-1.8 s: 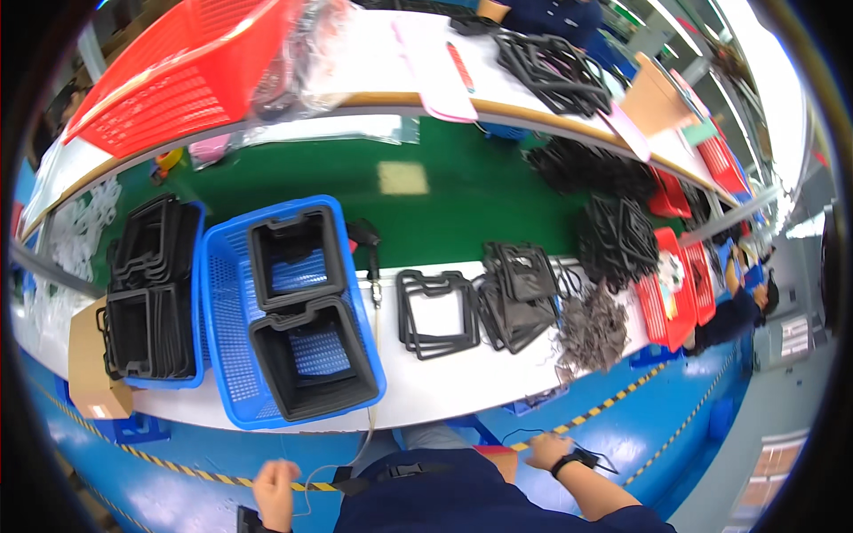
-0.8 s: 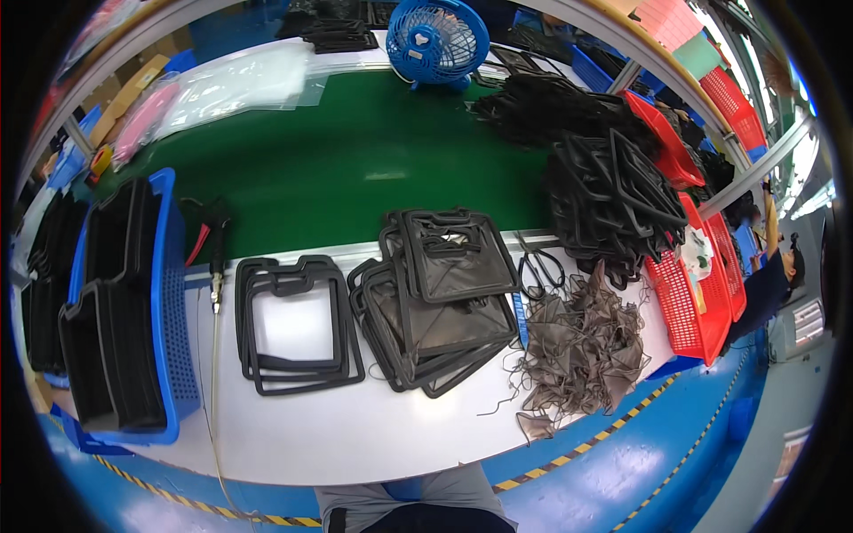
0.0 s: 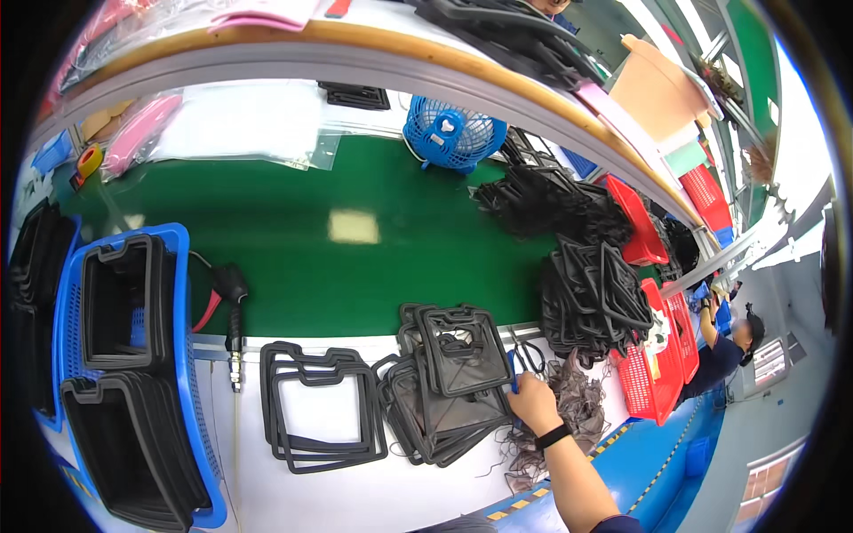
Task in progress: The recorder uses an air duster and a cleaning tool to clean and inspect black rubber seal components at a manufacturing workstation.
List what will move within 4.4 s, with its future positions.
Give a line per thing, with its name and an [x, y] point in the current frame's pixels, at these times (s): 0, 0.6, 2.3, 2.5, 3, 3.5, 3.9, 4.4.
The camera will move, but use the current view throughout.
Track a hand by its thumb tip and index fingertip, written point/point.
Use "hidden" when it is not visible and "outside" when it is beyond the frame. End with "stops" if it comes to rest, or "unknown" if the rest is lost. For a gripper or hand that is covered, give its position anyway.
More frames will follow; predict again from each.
blue cleaning tool: [513, 373] [531, 302] [447, 487] [430, 473] [602, 381] [549, 353] [497, 314] [483, 304]
black rubber seal: [465, 350] [475, 342] outside outside outside [419, 510] [407, 490] [423, 511]
black rubber seal: hidden hidden [475, 356] [475, 356] [475, 356] [475, 356] [475, 356] [484, 336]
thin gray rubber membrane: [467, 357] [474, 346] [429, 531] [431, 530] [589, 415] hidden hidden hidden
thin gray rubber membrane: hidden hidden [475, 359] [475, 359] [475, 359] [475, 359] [475, 359] [483, 336]
left hand: [321, 465]/[327, 464] outside outside outside outside [371, 492]/[378, 484] [362, 469]/[367, 454] [384, 481]/[373, 458]
right hand: [513, 391]/[522, 387] [523, 349]/[524, 344] outside [454, 513]/[447, 519] [595, 393]/[594, 397] [561, 379]/[570, 375] [510, 329]/[514, 330] [511, 368]/[519, 357]

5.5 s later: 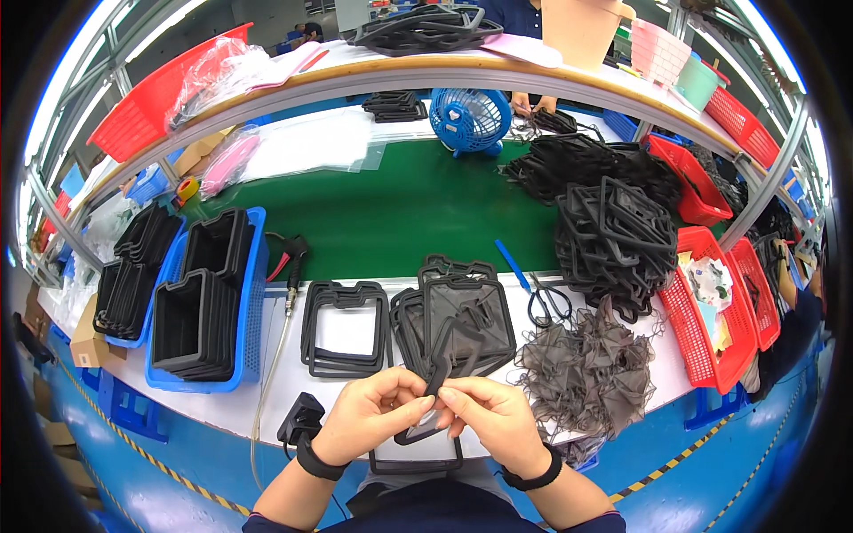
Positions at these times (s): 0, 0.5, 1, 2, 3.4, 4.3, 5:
black rubber seal: [437, 380] [362, 395] [354, 382] [240, 345] hidden hidden hidden
black rubber seal: [469, 317] [469, 317] [469, 317] [469, 317] [416, 382] [444, 399] [432, 405]
thin gray rubber membrane: [456, 360] [417, 396] [471, 374] [624, 403] hidden hidden hidden
thin gray rubber membrane: [469, 317] [469, 317] [469, 317] [469, 317] [418, 377] [451, 378] [443, 382]
left hand: [428, 406]/[426, 396] [304, 385]/[316, 385] [244, 387]/[260, 393] [220, 334]/[244, 301] [401, 354]/[418, 358] [420, 386]/[435, 379] [434, 410]/[432, 396]
right hand: [448, 394]/[434, 388] [536, 352]/[538, 354] [627, 339]/[630, 345] [641, 350]/[637, 344] [440, 433]/[438, 424] [433, 406]/[428, 409] [441, 414]/[439, 419]

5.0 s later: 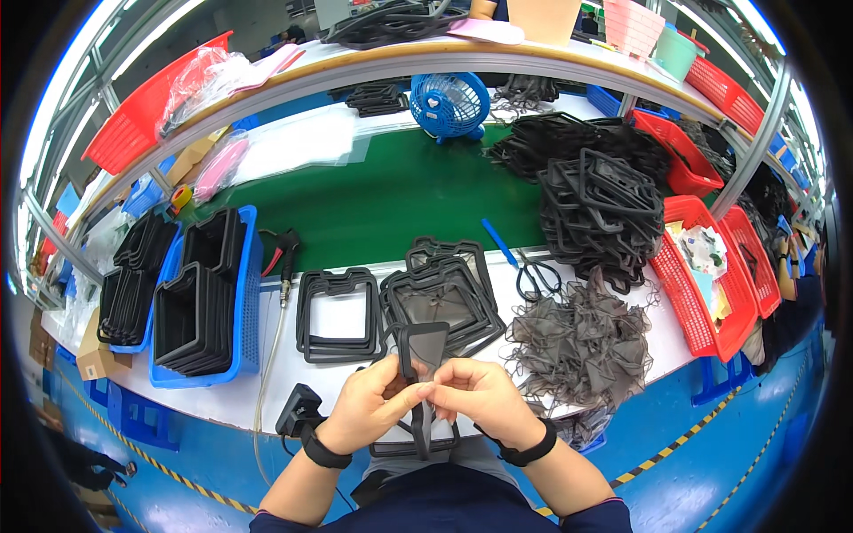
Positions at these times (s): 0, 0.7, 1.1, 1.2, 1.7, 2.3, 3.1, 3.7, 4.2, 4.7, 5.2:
black rubber seal: [421, 380] [411, 356] [431, 358] [441, 383] [436, 364] [454, 372] [410, 400] [408, 355] [368, 347] [333, 309] [335, 307]
thin gray rubber membrane: [426, 353] [531, 338] [516, 345] [513, 363] [497, 352] [472, 366] [612, 298] hidden hidden hidden hidden
left hand: [423, 385]/[422, 372] [307, 371]/[325, 382] [364, 388]/[415, 390] [398, 420]/[459, 373] [479, 413]/[486, 416] [449, 423]/[447, 417] [425, 448]/[432, 445] [312, 336]/[355, 361] [338, 364]/[354, 353] [303, 308]/[296, 302] [381, 333]/[381, 321]
right hand: [429, 388]/[429, 394] [596, 303]/[596, 309] [573, 315]/[563, 317] [548, 318]/[532, 321] [538, 312]/[518, 308] [483, 412]/[474, 399] [626, 307]/[631, 288] [469, 391]/[462, 368] [433, 379]/[422, 355] [386, 343]/[393, 331] [494, 292]/[501, 286]

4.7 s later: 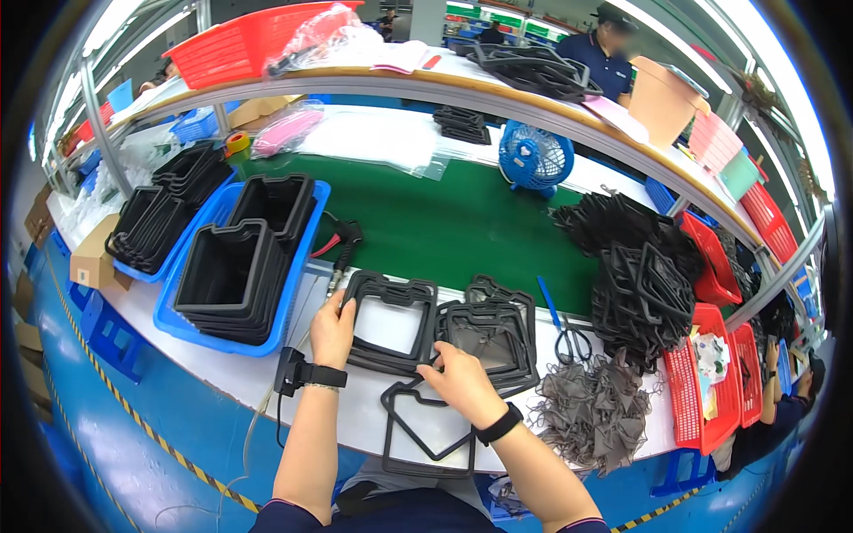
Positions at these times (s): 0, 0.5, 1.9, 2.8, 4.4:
black rubber seal: [485, 340] [487, 337] [556, 346] [444, 420] [327, 418]
left hand: [350, 304]/[341, 295] [431, 355]/[433, 343] [453, 366]/[461, 364] [449, 389]/[459, 395] [296, 364]/[325, 368]
right hand: [430, 365]/[437, 355] [538, 346]/[545, 342] [630, 351]/[633, 341] [451, 490]/[455, 479] [574, 377]/[574, 373]

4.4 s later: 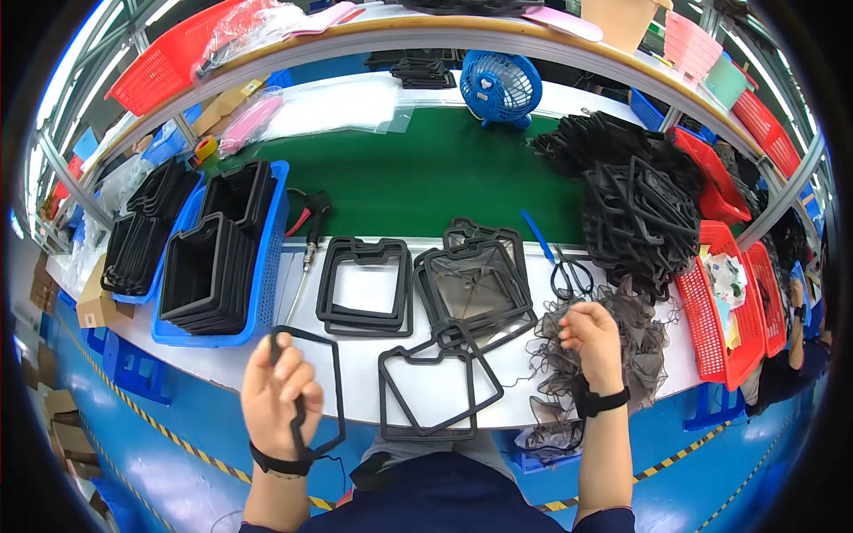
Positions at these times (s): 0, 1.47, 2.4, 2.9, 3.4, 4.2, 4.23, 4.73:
black rubber seal: [441, 380] [423, 396] [419, 393] hidden hidden hidden hidden hidden
black rubber seal: [307, 393] [425, 388] [417, 384] [430, 399] stops
black rubber seal: [476, 284] [476, 284] [476, 284] [460, 281] [480, 343] [465, 369] stops
thin gray rubber membrane: [476, 286] [476, 286] [476, 286] [472, 274] [479, 363] [471, 354] [470, 355] [466, 390]
left hand: [265, 344]/[287, 342] [390, 383]/[374, 369] [387, 366]/[371, 350] [429, 276]/[448, 286] [469, 348]/[476, 324] [464, 374]/[474, 346] [463, 373]/[472, 343] [453, 386]/[466, 347]
right hand: [573, 314]/[573, 311] [462, 393]/[457, 388] [521, 261]/[521, 269] [500, 286]/[507, 275] [495, 332]/[478, 332] [472, 371]/[458, 362] [473, 370]/[459, 362] [472, 376]/[466, 376]

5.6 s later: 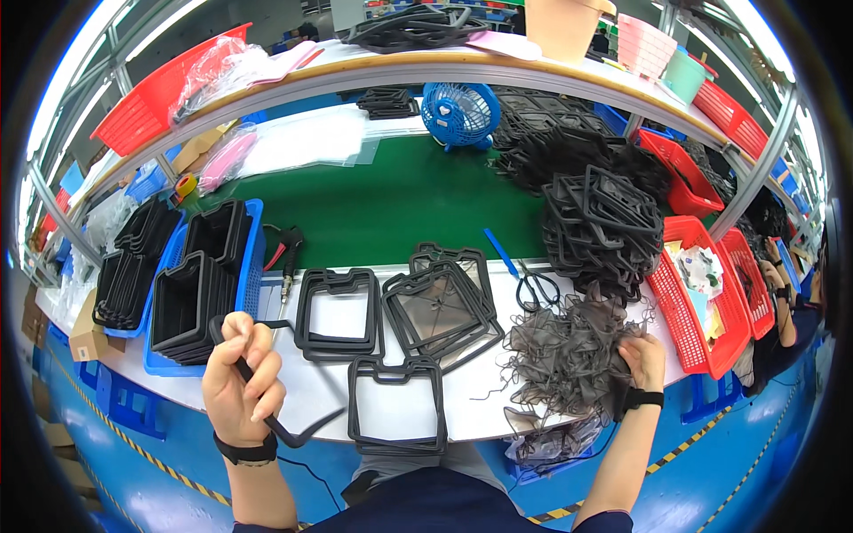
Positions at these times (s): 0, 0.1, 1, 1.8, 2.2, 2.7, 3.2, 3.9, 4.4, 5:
black rubber seal: [280, 380] [264, 385] [388, 403] stops
black rubber seal: [440, 309] [440, 309] [435, 306] [447, 249] [423, 320] [341, 317] [346, 310] stops
black rubber seal: hidden hidden hidden [429, 307] [429, 307] [429, 307] [445, 304] [432, 309] [435, 322] [356, 298]
thin gray rubber membrane: hidden hidden hidden hidden hidden [426, 303] [446, 304] [436, 303] [440, 318] [624, 349]
left hand: [239, 337]/[248, 331] [244, 330]/[259, 325] [364, 358]/[370, 357] [372, 370]/[377, 370] [365, 368]/[386, 375] [312, 346]/[305, 319] [315, 332]/[300, 312] [382, 284]/[409, 299] [419, 340]/[431, 333] [309, 294]/[338, 283]
right hand: [635, 337]/[633, 333] [633, 340]/[637, 325] [466, 335]/[484, 333] [513, 282]/[512, 250] [511, 323]/[499, 293] [422, 340]/[420, 318] [481, 292]/[490, 288] [451, 348]/[437, 331] [436, 371]/[443, 342] [634, 328]/[632, 326]

